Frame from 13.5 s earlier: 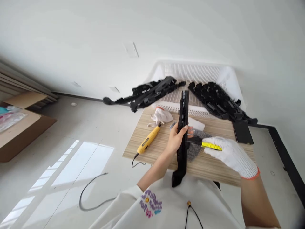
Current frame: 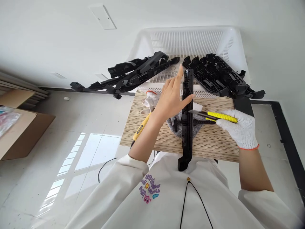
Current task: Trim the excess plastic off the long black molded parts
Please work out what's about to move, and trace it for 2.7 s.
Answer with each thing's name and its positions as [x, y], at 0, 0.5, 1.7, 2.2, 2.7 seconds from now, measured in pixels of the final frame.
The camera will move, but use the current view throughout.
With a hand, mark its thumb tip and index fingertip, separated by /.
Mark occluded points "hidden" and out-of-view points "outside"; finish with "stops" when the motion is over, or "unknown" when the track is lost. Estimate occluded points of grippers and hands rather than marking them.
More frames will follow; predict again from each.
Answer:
long black molded plastic part: [187, 120] [187, 120] [176, 128] [168, 132] [181, 118]
yellow utility knife: [217, 116] [217, 112] [202, 110] hidden hidden
left hand: [194, 97]/[186, 65] [191, 81]/[190, 72] [173, 81]/[173, 86] [175, 96]/[174, 94] [166, 72]/[165, 70]
right hand: [213, 121]/[215, 115] [215, 117]/[218, 112] [201, 115]/[204, 106] unknown

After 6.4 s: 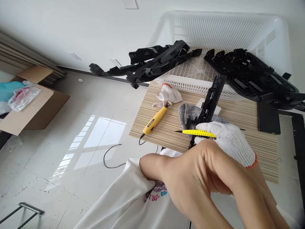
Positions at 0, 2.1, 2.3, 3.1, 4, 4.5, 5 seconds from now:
long black molded plastic part: [205, 118] [204, 117] [206, 113] [217, 92] [197, 125] [197, 123] [197, 123]
yellow utility knife: [196, 133] [191, 131] [192, 132] hidden [231, 112] [233, 108] [228, 115]
right hand: [198, 135]/[197, 128] [194, 135]/[192, 126] [194, 135]/[191, 128] unknown

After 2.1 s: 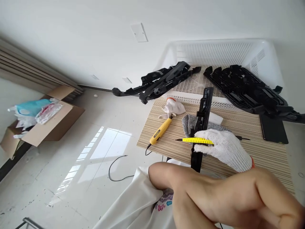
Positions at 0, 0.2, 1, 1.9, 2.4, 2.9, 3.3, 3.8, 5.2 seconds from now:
long black molded plastic part: [201, 129] [201, 126] [208, 111] [200, 135] [200, 133] [201, 133] [201, 132] [201, 130] [198, 130]
yellow utility knife: [195, 141] [196, 142] hidden [232, 122] [232, 118] [229, 125] [233, 128] [232, 141] [230, 152]

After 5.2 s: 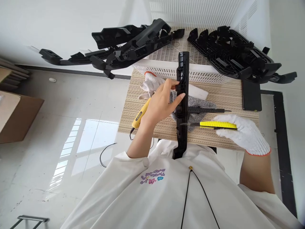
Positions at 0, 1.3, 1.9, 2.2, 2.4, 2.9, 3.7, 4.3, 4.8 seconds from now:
long black molded plastic part: [182, 106] [182, 98] [187, 91] [182, 84] [184, 80] [182, 78] [175, 83] [185, 74] [182, 66]
yellow utility knife: [213, 125] [210, 129] [218, 135] [214, 136] [222, 124] [226, 118] [239, 120] [241, 120] [222, 125]
left hand: [187, 100]/[181, 83] [179, 110]/[176, 87] [188, 122]/[183, 111] [187, 107]/[180, 99] [190, 90]/[181, 85] [191, 84]/[181, 83] [174, 140]/[165, 68] [184, 119]/[194, 99] [182, 110]/[195, 102]
right hand: [216, 128]/[213, 118] [215, 134]/[213, 124] [220, 141]/[223, 132] [218, 143]/[223, 133] [220, 132]/[227, 125] [221, 134]/[232, 128] [237, 126]/[252, 122] [238, 127]/[243, 122] [222, 132]/[233, 122]

